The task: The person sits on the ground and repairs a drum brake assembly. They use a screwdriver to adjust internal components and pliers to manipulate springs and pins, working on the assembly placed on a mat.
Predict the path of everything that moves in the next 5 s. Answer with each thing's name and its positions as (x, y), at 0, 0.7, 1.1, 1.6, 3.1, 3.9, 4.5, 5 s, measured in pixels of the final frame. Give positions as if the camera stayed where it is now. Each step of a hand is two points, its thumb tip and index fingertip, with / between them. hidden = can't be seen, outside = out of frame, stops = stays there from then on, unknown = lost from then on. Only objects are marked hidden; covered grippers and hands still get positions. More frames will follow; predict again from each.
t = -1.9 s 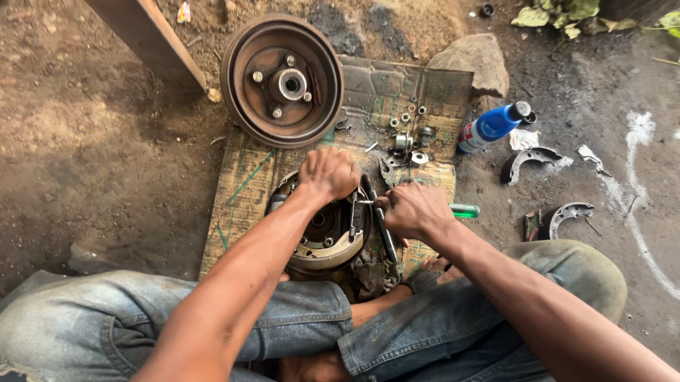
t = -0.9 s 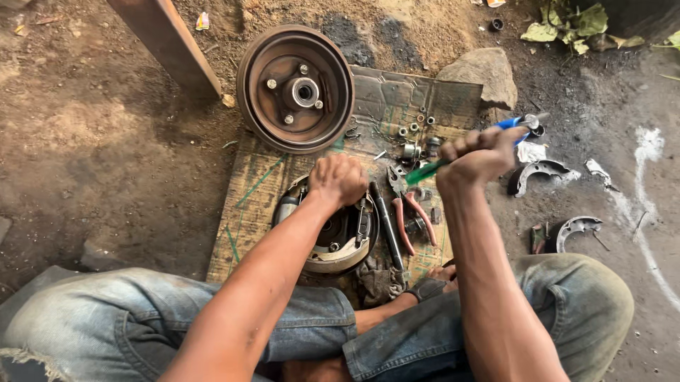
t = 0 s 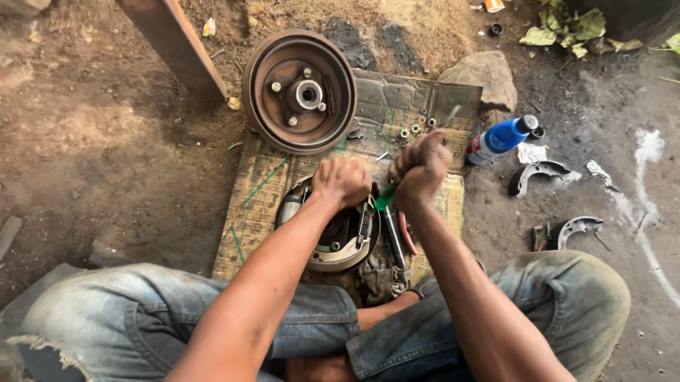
green-handled screwdriver: (414, 162) (453, 181) (441, 192) (423, 199) (444, 184) (395, 207) (401, 201) (414, 249)
left hand: (361, 170)/(350, 181) (360, 174)/(349, 185) (360, 172)/(349, 183) (356, 176)/(349, 185) (356, 174)/(344, 181) (321, 172)/(316, 179) (343, 186)/(337, 188) (333, 190)/(323, 180)
right hand: (450, 131)/(427, 161) (495, 166)/(471, 172) (458, 184)/(441, 183) (459, 182)/(442, 184) (454, 157)/(438, 175) (358, 187)/(369, 191) (364, 192)/(365, 193) (407, 209)/(408, 207)

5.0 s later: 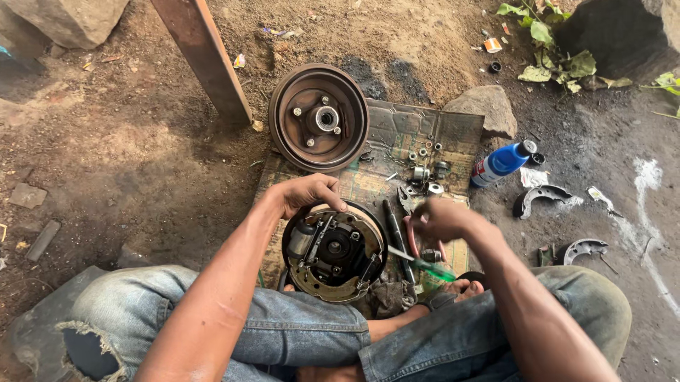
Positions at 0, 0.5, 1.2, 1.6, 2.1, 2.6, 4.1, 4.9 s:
drum brake assembly (backing plate with shoes): (335, 249) (337, 245) (338, 249) (345, 264) (339, 267) (338, 265) (337, 261) (335, 256)
small metal hold-down pin: (391, 176) hidden hidden (385, 204) (371, 212) (376, 207) hidden hidden
left hand: (344, 208)/(334, 199) (349, 202)/(343, 196) (355, 208)/(346, 201) (369, 237)/(365, 219) (355, 236)/(348, 217) (355, 234)/(348, 219) (354, 223)/(354, 221) (347, 210)/(350, 213)
right hand: (413, 226)/(415, 225) (391, 175)/(396, 173) (392, 179)/(397, 178) (392, 199)/(385, 197) (380, 205)/(371, 203) (384, 196)/(377, 191) (364, 205)/(361, 227) (353, 236)/(348, 222)

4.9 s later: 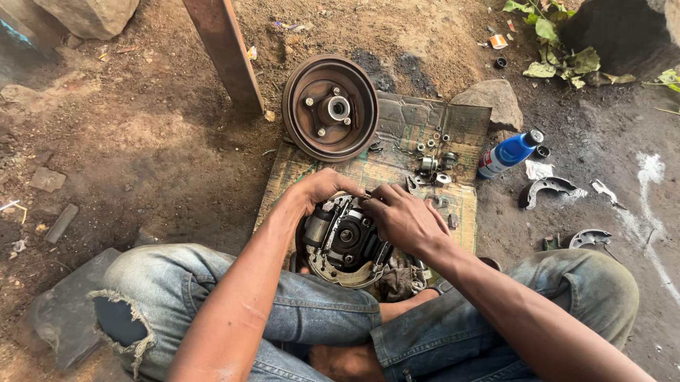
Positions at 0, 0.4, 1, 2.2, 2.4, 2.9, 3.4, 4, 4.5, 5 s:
green-handled screwdriver: (428, 250) (428, 250) (428, 250) (428, 250) (428, 250) (428, 250) (428, 250) (437, 223) (438, 218) (434, 210)
left hand: (359, 192)/(362, 195) (361, 192)/(363, 194) (364, 201)/(363, 201) (366, 195)/(356, 189) (364, 196)/(357, 190) (362, 209)/(355, 193) stops
right hand: (366, 215)/(361, 203) (365, 209)/(375, 201) (447, 188)/(434, 172) (376, 207)/(372, 205) (371, 205)/(372, 203) (377, 205)/(382, 202) (384, 211)/(394, 204) (431, 230)/(437, 218) (447, 234)/(441, 209) (440, 227)/(429, 199)

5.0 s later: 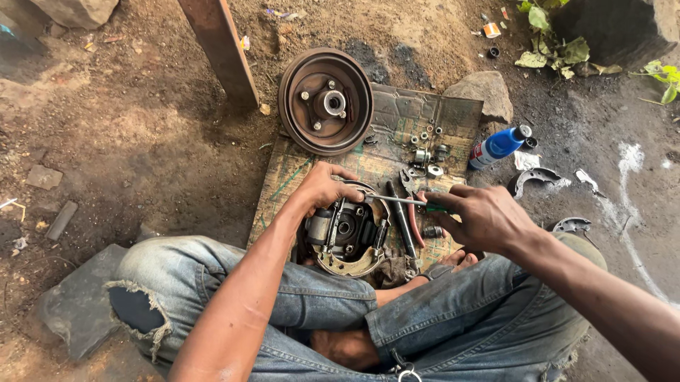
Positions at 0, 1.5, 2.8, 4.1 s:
green-handled screwdriver: (427, 204) (421, 216) (399, 223) (389, 237)
left hand: (358, 201)/(355, 182) (361, 206)/(353, 199) (351, 211)/(348, 198) (351, 217)/(349, 203)
right hand: (433, 220)/(422, 193) (427, 224)/(405, 200) (423, 239)/(408, 216) (407, 249)/(386, 226)

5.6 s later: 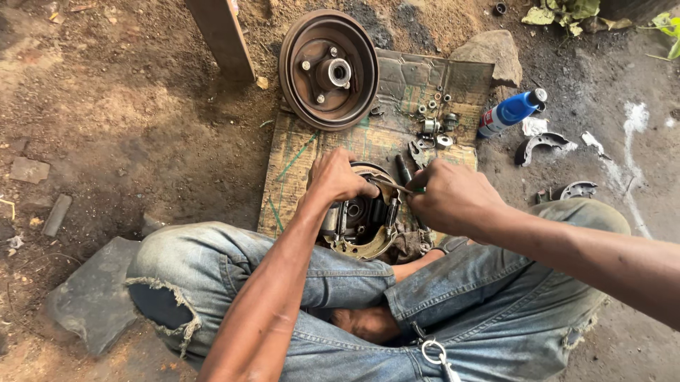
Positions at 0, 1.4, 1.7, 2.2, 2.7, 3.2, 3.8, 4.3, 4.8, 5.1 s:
green-handled screwdriver: (414, 194) (418, 198) (415, 199) (417, 198) (424, 203) (467, 208) (438, 220) (436, 217) (429, 208) (427, 210)
left hand: (375, 196)/(350, 159) (376, 198)/(360, 179) (369, 199)/(356, 183) (368, 199)/(354, 182) (369, 198)/(347, 184) (379, 200)/(347, 162) (381, 200)/(347, 162) (383, 203)/(353, 163) (376, 195)/(363, 178) (380, 197)/(351, 163)
right hand: (417, 196)/(412, 191) (425, 209)/(417, 198) (424, 199)/(428, 215) (416, 202)/(413, 194) (420, 209)/(419, 199) (465, 215)/(459, 204) (440, 229)/(432, 212) (439, 224)/(425, 209) (431, 214)/(420, 199) (432, 218)/(420, 203)

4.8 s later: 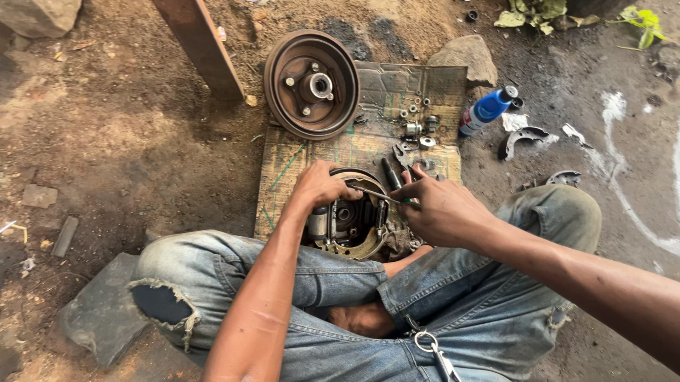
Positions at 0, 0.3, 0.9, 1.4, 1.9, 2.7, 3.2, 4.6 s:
green-handled screwdriver: (402, 203) (400, 205) (401, 204) (400, 204) (397, 205) (391, 200) (385, 197) (373, 178)
left hand: (358, 197)/(346, 182) (362, 199)/(334, 170) (359, 198)/(343, 181) (358, 197)/(342, 179) (359, 201)/(335, 172) (340, 203)/(337, 186) (340, 199)/(336, 185) (343, 197)/(323, 180)
right hand: (403, 208)/(393, 195) (404, 212)/(394, 199) (403, 210)/(392, 197) (400, 215)/(388, 193) (401, 211)/(391, 201) (409, 222)/(389, 202) (412, 209)/(401, 196) (394, 183)/(372, 167)

